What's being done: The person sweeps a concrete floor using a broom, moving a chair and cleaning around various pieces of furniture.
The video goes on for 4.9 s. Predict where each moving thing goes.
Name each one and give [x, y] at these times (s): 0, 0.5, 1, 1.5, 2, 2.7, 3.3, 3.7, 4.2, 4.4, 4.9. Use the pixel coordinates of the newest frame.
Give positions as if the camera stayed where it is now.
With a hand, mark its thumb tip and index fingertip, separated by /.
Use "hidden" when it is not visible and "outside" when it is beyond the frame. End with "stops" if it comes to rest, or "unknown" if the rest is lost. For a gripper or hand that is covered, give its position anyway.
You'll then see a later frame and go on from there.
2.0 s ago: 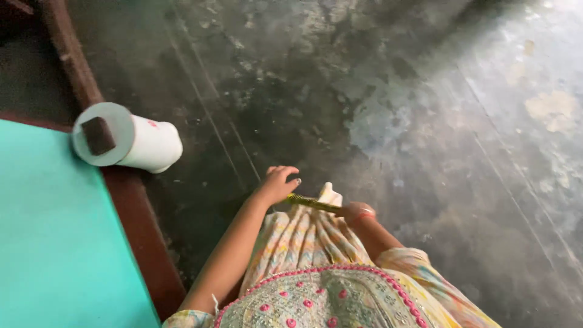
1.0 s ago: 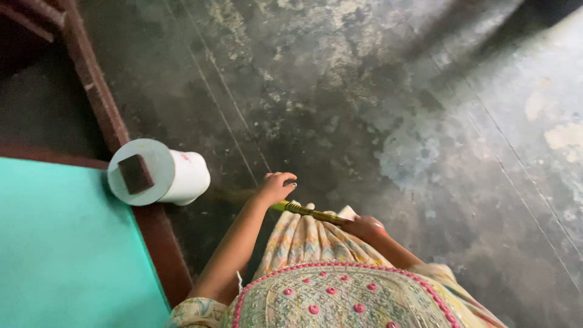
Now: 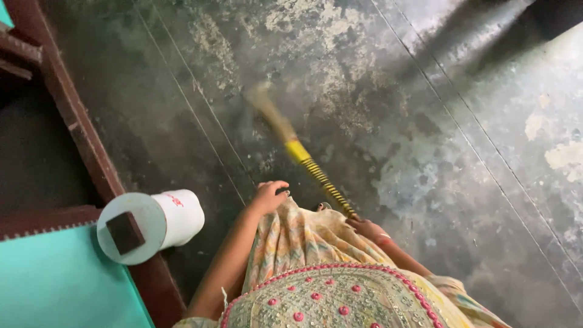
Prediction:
grass broom with yellow and black handle: [298, 152] [286, 155] [339, 101] [341, 125] [446, 121] [384, 75] [435, 38] [412, 45] [540, 115] [516, 64] [457, 18]
left hand: [286, 194]/[285, 185] [249, 133]/[250, 126] [265, 111]/[267, 106] [312, 81]/[314, 77] [378, 75]/[382, 72] [391, 20]/[397, 17] [417, 12]/[423, 11] outside outside outside/[492, 0] outside
right hand: [348, 230]/[342, 219] [337, 198]/[333, 195] [339, 181]/[337, 171] [368, 184]/[365, 180] [389, 167]/[394, 162] [392, 138]/[388, 131] [394, 106]/[394, 103] [422, 107]/[417, 99] [468, 128]/[475, 129] [452, 112]/[456, 114] [453, 71]/[451, 74]

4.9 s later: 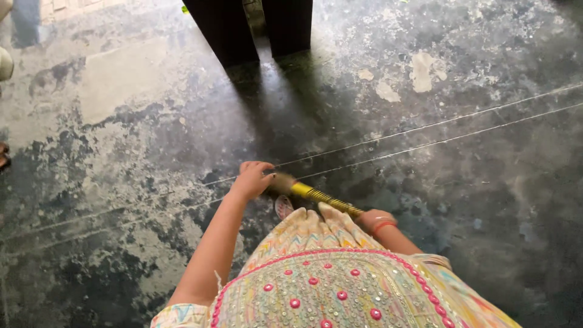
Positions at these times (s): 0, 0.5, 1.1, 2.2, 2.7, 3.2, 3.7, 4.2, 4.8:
grass broom with yellow and black handle: [302, 190] [358, 127] [290, 118] [389, 102] [402, 133] [330, 179] [397, 52] [410, 98] [348, 187]
left hand: [273, 178]/[272, 168] [262, 168]/[263, 161] [259, 128]/[259, 120] [324, 26]/[330, 24] [355, 45]/[363, 47] [356, 69]/[361, 76] [374, 2]/[378, 10] [391, 45]/[395, 52] [404, 64]/[406, 72]
right hand: [363, 225]/[360, 219] [366, 209]/[363, 196] [341, 156]/[330, 152] [378, 159]/[378, 149] [323, 165]/[340, 168] [307, 147]/[299, 157] [347, 72]/[350, 78] [326, 118]/[345, 124] [333, 152]/[326, 162]

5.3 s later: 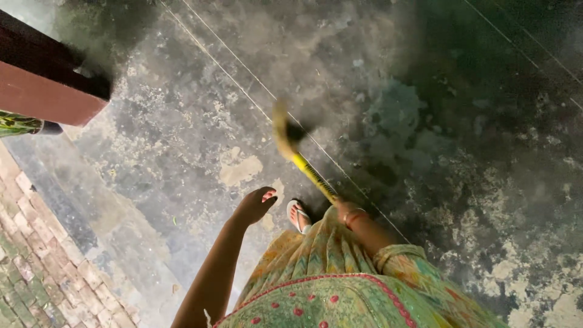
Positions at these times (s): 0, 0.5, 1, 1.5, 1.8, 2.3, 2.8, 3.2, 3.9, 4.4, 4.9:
grass broom with yellow and black handle: [300, 161] [313, 135] [497, 131] [353, 97] [269, 128] [384, 60] [483, 82] [345, 98] [323, 81] [445, 82] [296, 127]
left hand: [276, 198]/[274, 191] [306, 159]/[304, 153] [342, 140]/[341, 135] [290, 145]/[291, 141] [272, 145]/[270, 141] [346, 115]/[343, 112] [350, 122]/[346, 120] [321, 132]/[318, 128] [327, 87]/[323, 81] [327, 105]/[321, 100] [282, 146]/[278, 143]
right hand: [339, 207]/[336, 199] [382, 189]/[379, 179] [461, 163]/[465, 172] [374, 158]/[377, 158] [330, 162]/[328, 156] [438, 140]/[444, 132] [456, 115]/[463, 125] [374, 153]/[381, 150] [407, 129]/[404, 118] [434, 120]/[438, 126] [353, 155]/[356, 153]

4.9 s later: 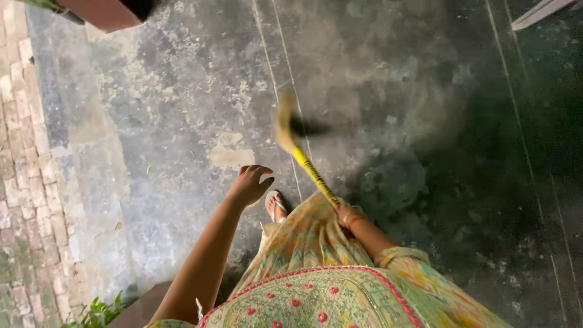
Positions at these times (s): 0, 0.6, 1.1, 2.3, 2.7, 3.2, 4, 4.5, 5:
grass broom with yellow and black handle: [299, 156] [338, 144] [462, 188] [452, 194] [526, 246] [353, 225] [551, 187] [535, 177] [373, 178]
left hand: [272, 180]/[271, 172] [328, 185]/[324, 178] [327, 219]/[323, 211] [390, 241]/[385, 231] [410, 271]/[404, 259] [386, 297]/[382, 282] [507, 211]/[493, 206] [469, 207]/[462, 203] [428, 200]/[423, 191]
right hand: [335, 211]/[339, 209] [413, 215]/[410, 205] [440, 219]/[441, 218] [479, 277]/[484, 272] [494, 275]/[502, 283] [389, 278]/[391, 271] [559, 264]/[561, 259] [527, 229]/[524, 232] [437, 210]/[436, 203]

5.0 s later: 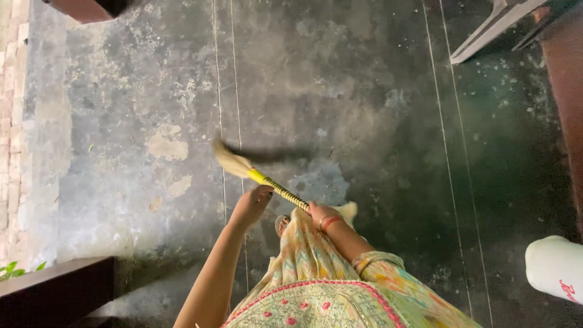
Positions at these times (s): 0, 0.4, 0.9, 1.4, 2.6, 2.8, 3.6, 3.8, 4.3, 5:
grass broom with yellow and black handle: [256, 176] [353, 127] [450, 145] [282, 124] [370, 129] [297, 138] [428, 106] [461, 138] [294, 134] [378, 107]
left hand: [271, 196]/[273, 188] [317, 155]/[318, 148] [334, 141]/[335, 134] [262, 146]/[264, 140] [314, 131]/[313, 127] [287, 134]/[287, 129] [343, 111]/[339, 100] [328, 125]/[322, 110] [268, 142]/[261, 127] [330, 126]/[323, 112]
right hand: [312, 216]/[316, 210] [393, 206]/[398, 191] [430, 177]/[434, 185] [320, 159]/[321, 160] [384, 192]/[391, 186] [343, 186]/[345, 177] [433, 169]/[441, 168] [442, 167]/[453, 171] [336, 172]/[342, 172] [424, 175]/[432, 163]

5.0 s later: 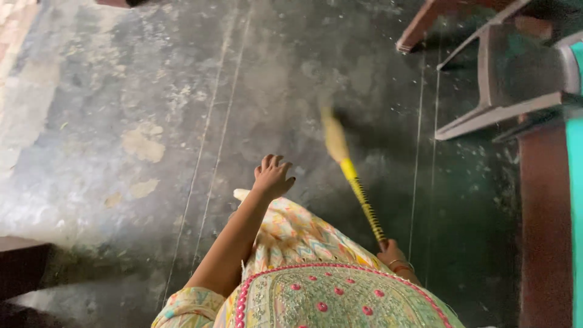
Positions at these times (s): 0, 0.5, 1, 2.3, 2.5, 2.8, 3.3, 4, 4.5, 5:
grass broom with yellow and black handle: [349, 169] [376, 205] [244, 173] [274, 162] [237, 162] [264, 158] [381, 203] [219, 170] [344, 228] [298, 273]
left hand: [293, 181]/[290, 165] [264, 177]/[263, 161] [225, 188]/[225, 172] [229, 190]/[227, 176] [215, 190]/[212, 176] [250, 178]/[246, 165] [294, 191]/[293, 178] [205, 215]/[206, 203] [251, 251]/[251, 237] outside/[212, 320]
right hand: [375, 248]/[385, 237] [358, 253]/[365, 255] [282, 217]/[287, 210] [304, 217]/[310, 210] [283, 199]/[285, 191] [320, 209]/[325, 199] [365, 240]/[372, 248] [262, 216]/[267, 210] [343, 307]/[355, 303] outside

